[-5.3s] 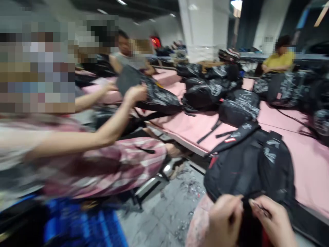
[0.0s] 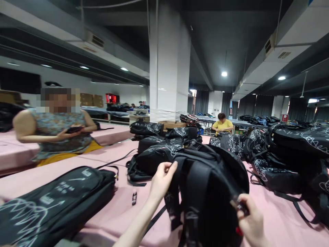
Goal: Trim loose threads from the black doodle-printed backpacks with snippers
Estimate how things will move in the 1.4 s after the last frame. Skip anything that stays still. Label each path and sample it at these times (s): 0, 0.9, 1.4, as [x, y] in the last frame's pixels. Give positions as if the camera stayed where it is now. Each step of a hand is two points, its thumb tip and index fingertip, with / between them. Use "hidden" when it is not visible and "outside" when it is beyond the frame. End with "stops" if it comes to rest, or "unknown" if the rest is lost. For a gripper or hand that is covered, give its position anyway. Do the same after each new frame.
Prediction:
black doodle-printed backpack: [208, 196] [199, 202] [203, 202]
black thread snippers with red tie: [240, 205] [229, 182] [223, 181]
left hand: [179, 165]/[177, 167] [188, 174]/[190, 173] [201, 178]/[201, 175]
right hand: [236, 203]/[237, 200] [224, 186]/[223, 178] [220, 186]/[220, 181]

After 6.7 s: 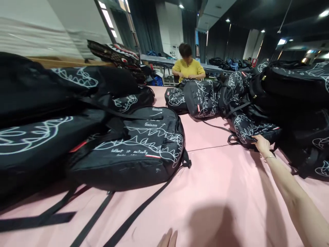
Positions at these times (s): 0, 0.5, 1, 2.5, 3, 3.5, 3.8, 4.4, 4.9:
black doodle-printed backpack: [254, 129] [249, 210] outside outside outside outside hidden hidden hidden
black thread snippers with red tie: hidden hidden outside hidden [244, 243] [236, 230] [303, 237] hidden hidden

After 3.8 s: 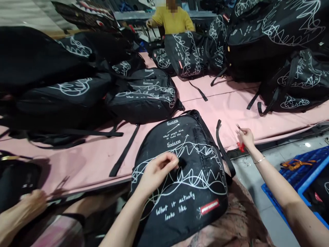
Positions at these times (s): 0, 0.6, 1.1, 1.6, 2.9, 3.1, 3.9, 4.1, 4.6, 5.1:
black doodle-printed backpack: [180, 175] [182, 182] [178, 178] [172, 182] [168, 187] [167, 188] [168, 189] [171, 184] [170, 186] [169, 188]
black thread snippers with red tie: [241, 130] [235, 193] [246, 197] [240, 202] [229, 213] [225, 212] [240, 182] [239, 179] [236, 181] [236, 181]
left hand: [177, 160]/[176, 164] [201, 222]/[201, 195] [228, 180]/[232, 179] [224, 180]/[224, 186] [204, 206]/[214, 207] [206, 211]/[214, 212] [208, 243]/[218, 228] [203, 239]/[211, 229] [204, 231]/[211, 223] [202, 233]/[210, 225]
right hand: [237, 130]/[237, 130] [229, 201]/[232, 188] [253, 201]/[248, 202] [239, 206]/[241, 208] [231, 222]/[225, 214] [225, 219]/[222, 214] [243, 185]/[240, 179] [240, 183]/[236, 178] stops

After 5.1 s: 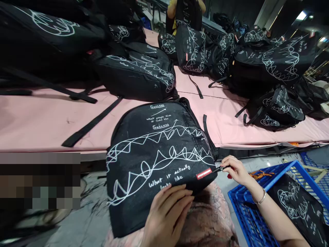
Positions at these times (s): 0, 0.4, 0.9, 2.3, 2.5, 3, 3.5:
black thread snippers with red tie: [220, 169] [219, 168] [208, 172] [220, 162] stops
right hand: [223, 169]/[221, 168] [220, 171]/[217, 168] [213, 175]/[209, 173] [221, 166]/[220, 165] [221, 167]/[220, 166] [220, 167]/[220, 165] [216, 168]/[215, 167]

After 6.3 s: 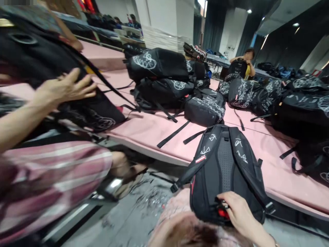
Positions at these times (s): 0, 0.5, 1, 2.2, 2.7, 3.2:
black doodle-printed backpack: [226, 175] [226, 174] [229, 175] [232, 174] [232, 175] [234, 176]
black thread snippers with red tie: [223, 205] [226, 201] [216, 196] [211, 207] [213, 184] [204, 167]
right hand: [230, 207]/[217, 200] [226, 205]/[224, 198] [215, 200]/[214, 196] [208, 209]/[209, 211] [209, 187]/[208, 186] [202, 172]/[203, 168]

